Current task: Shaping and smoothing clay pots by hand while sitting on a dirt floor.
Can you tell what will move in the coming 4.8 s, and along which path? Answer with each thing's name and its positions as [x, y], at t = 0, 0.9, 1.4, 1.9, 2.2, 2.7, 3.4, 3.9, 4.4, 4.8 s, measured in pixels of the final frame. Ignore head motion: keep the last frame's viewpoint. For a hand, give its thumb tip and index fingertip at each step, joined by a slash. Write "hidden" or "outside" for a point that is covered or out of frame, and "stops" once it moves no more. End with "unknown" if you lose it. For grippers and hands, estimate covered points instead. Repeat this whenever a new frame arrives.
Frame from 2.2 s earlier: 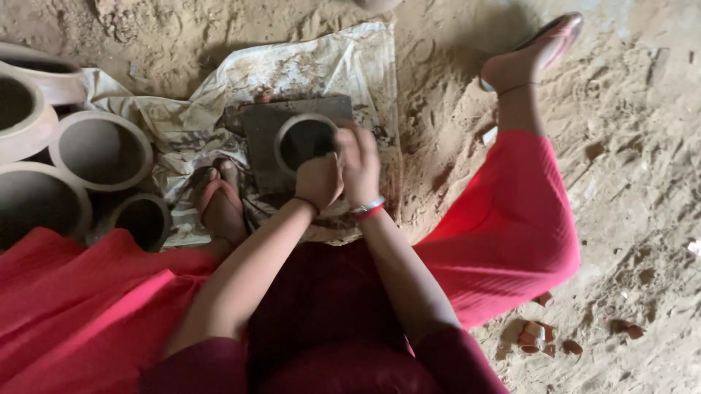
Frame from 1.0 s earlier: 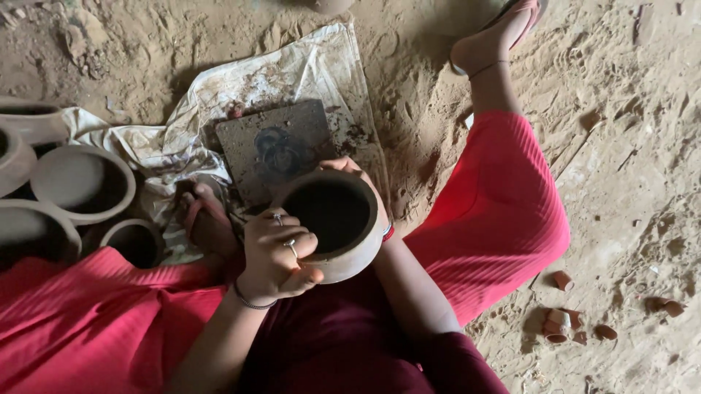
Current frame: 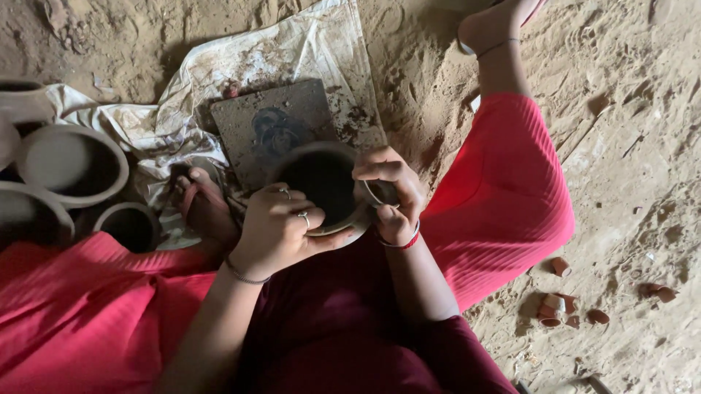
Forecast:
unfired clay pot: [321, 194] [344, 214] [324, 196] [321, 190] [313, 185] [329, 196] [366, 197] [326, 189] [322, 191] [321, 196]
metal ring scraping tool: [380, 192] [378, 155] [369, 217] [360, 220] [350, 216] [358, 227] [404, 154] [362, 215] [367, 236] [383, 211]
left hand: [355, 233]/[312, 233] [318, 242]/[298, 224] [327, 194]/[320, 226] [323, 196]/[318, 223] [312, 186]/[307, 218] [285, 175]/[284, 220] [353, 213]/[334, 224] [326, 193]/[323, 220] [276, 176]/[282, 216] [275, 179]/[279, 160]
right hand: [393, 202]/[367, 170] [406, 160]/[381, 138] [342, 224]/[369, 182] [320, 237]/[359, 191] [319, 235]/[350, 189] [335, 229]/[361, 198] [418, 170]/[410, 138] [335, 227]/[361, 178] [345, 241]/[362, 202] [372, 220]/[377, 176]

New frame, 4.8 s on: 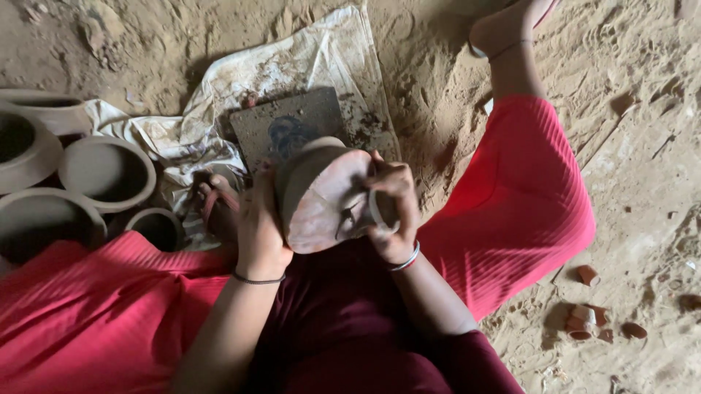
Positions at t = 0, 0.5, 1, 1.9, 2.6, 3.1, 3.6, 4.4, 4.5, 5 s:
unfired clay pot: [323, 197] [335, 222] [323, 209] [337, 217] [308, 180] [274, 166] [274, 171] [344, 215] [359, 213] [330, 190]
metal ring scraping tool: [382, 209] [406, 180] [382, 190] [397, 194] [381, 172] [373, 189] [351, 211] [331, 220] [329, 222] [316, 228]
left hand: [279, 183]/[283, 164] [261, 253]/[306, 215] [353, 261]/[335, 210] [348, 277]/[357, 248] [326, 244]/[326, 207] [306, 214]/[310, 197] [289, 234]/[280, 169] [336, 266]/[345, 250] [343, 264]/[345, 257] [279, 200]/[292, 200]
right hand: [372, 218]/[375, 175] [412, 205]/[399, 163] [387, 210]/[364, 173] [399, 220]/[373, 180] [385, 183]/[369, 140] [380, 211]/[370, 161] [334, 234]/[340, 185] [378, 159]/[347, 159] [390, 154]/[357, 147] [305, 258]/[323, 203]

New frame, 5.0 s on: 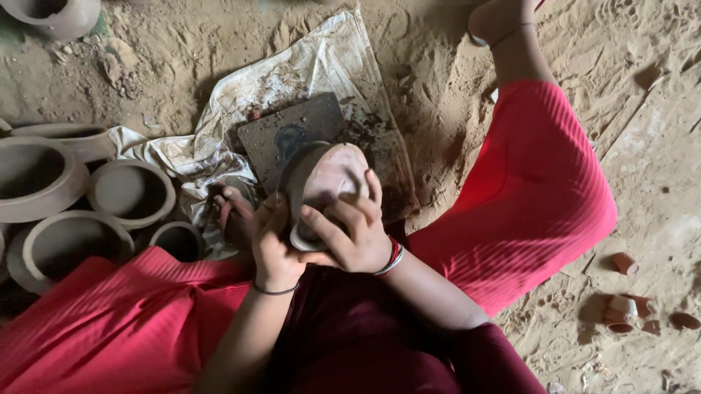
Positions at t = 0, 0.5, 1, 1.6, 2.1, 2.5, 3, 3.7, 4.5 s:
unfired clay pot: [325, 192] [306, 195] [289, 183] [329, 210] [322, 219] [322, 220] [313, 216] [321, 212] [311, 203]
metal ring scraping tool: [310, 231] [366, 170] [389, 193] [395, 194] [398, 219] [385, 218] [375, 227] [396, 203] [365, 227]
left hand: [278, 204]/[291, 204] [245, 199]/[241, 178] [223, 197]/[244, 169] [295, 209]/[286, 238] [273, 225]/[272, 230] [296, 237]/[285, 250] [296, 234]/[284, 255] [291, 215]/[286, 247] [300, 207]/[298, 242]
right hand: [302, 261]/[314, 206] [353, 188]/[368, 148] [372, 212]/[398, 170] [386, 215]/[375, 179] [395, 234]/[377, 201] [372, 231]/[370, 198] [357, 245]/[363, 201] [394, 211]/[380, 181] [347, 233]/[356, 198]

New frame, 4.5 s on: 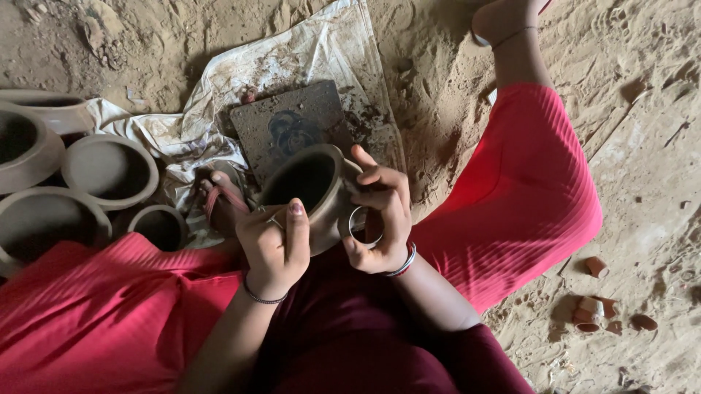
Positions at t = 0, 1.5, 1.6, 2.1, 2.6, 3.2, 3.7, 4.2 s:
unfired clay pot: [311, 197] [342, 189] [342, 183] [312, 195] [310, 193] [342, 188] [313, 207] [227, 209]
metal ring scraping tool: [366, 225] hidden hidden [358, 235] [340, 222] [353, 218] [366, 214] [395, 161]
left hand: [300, 201]/[295, 236] [358, 228]/[345, 222] [349, 216]/[331, 223] [294, 226]/[292, 229] [316, 218]/[306, 223] [357, 221]/[334, 216] [306, 205]/[303, 235] [228, 208]/[235, 198]
right hand: [347, 230]/[358, 195] [343, 191]/[329, 165] [369, 171]/[338, 160] [335, 244]/[352, 213] [320, 235]/[341, 204] [373, 170]/[341, 162] [350, 220]/[366, 193] [418, 147]/[394, 153]

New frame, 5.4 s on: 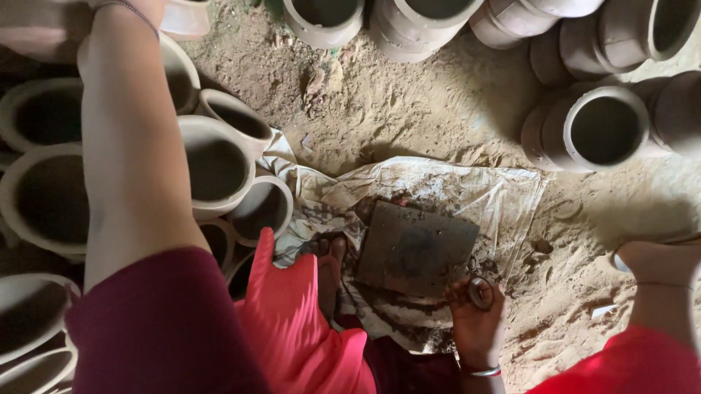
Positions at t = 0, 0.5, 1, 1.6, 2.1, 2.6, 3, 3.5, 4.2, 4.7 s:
unfired clay pot: [324, 19] [329, 21] [383, 176] [442, 249] [430, 255] [431, 262] [400, 248] [409, 259] [408, 254] [434, 244]
metal ring scraping tool: [480, 292] [471, 292] [465, 282] [464, 276] [464, 264] [456, 264] [449, 265] hidden hidden [469, 255]
right hand: [498, 284]/[479, 284] [465, 284]/[480, 278] [478, 290]/[478, 267] [470, 282]/[464, 267] [473, 271]/[477, 257] [387, 265]/[385, 250] [456, 267]/[458, 248] [377, 254]/[369, 244] [429, 234]/[427, 217] [470, 260]/[474, 239]

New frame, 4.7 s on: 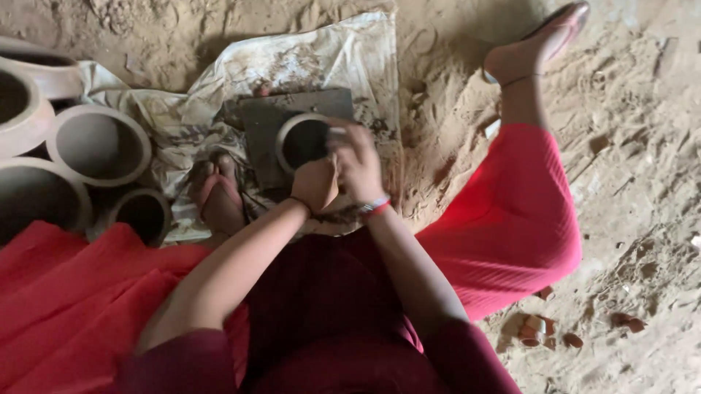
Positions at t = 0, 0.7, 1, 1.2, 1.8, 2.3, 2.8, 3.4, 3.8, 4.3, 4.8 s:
unfired clay pot: [308, 146] [386, 236] [395, 237] [385, 223] [379, 218] [374, 218] [396, 231] [369, 211] [370, 209] [357, 197] [363, 199]
metal ring scraping tool: [337, 139] [426, 191] [436, 202] [438, 203] [409, 219] [406, 220] [432, 178] [408, 228] [408, 232] [406, 256] [397, 242]
left hand: [338, 181]/[331, 183] [370, 219]/[370, 222] [393, 234]/[382, 227] [392, 232]/[379, 233] [382, 220]/[390, 225] [386, 227]/[378, 231] [390, 226]/[373, 241] [372, 204]/[360, 233] [372, 204]/[359, 234] [330, 185]/[331, 221] [315, 171]/[328, 198]
right hand: [338, 143]/[335, 121] [447, 207]/[418, 175] [442, 220]/[431, 176] [434, 222]/[437, 173] [383, 249]/[395, 195] [386, 249]/[388, 199] [463, 176]/[429, 146] [387, 239]/[413, 194] [383, 236]/[412, 199] [386, 263]/[405, 225] [367, 251]/[404, 213]

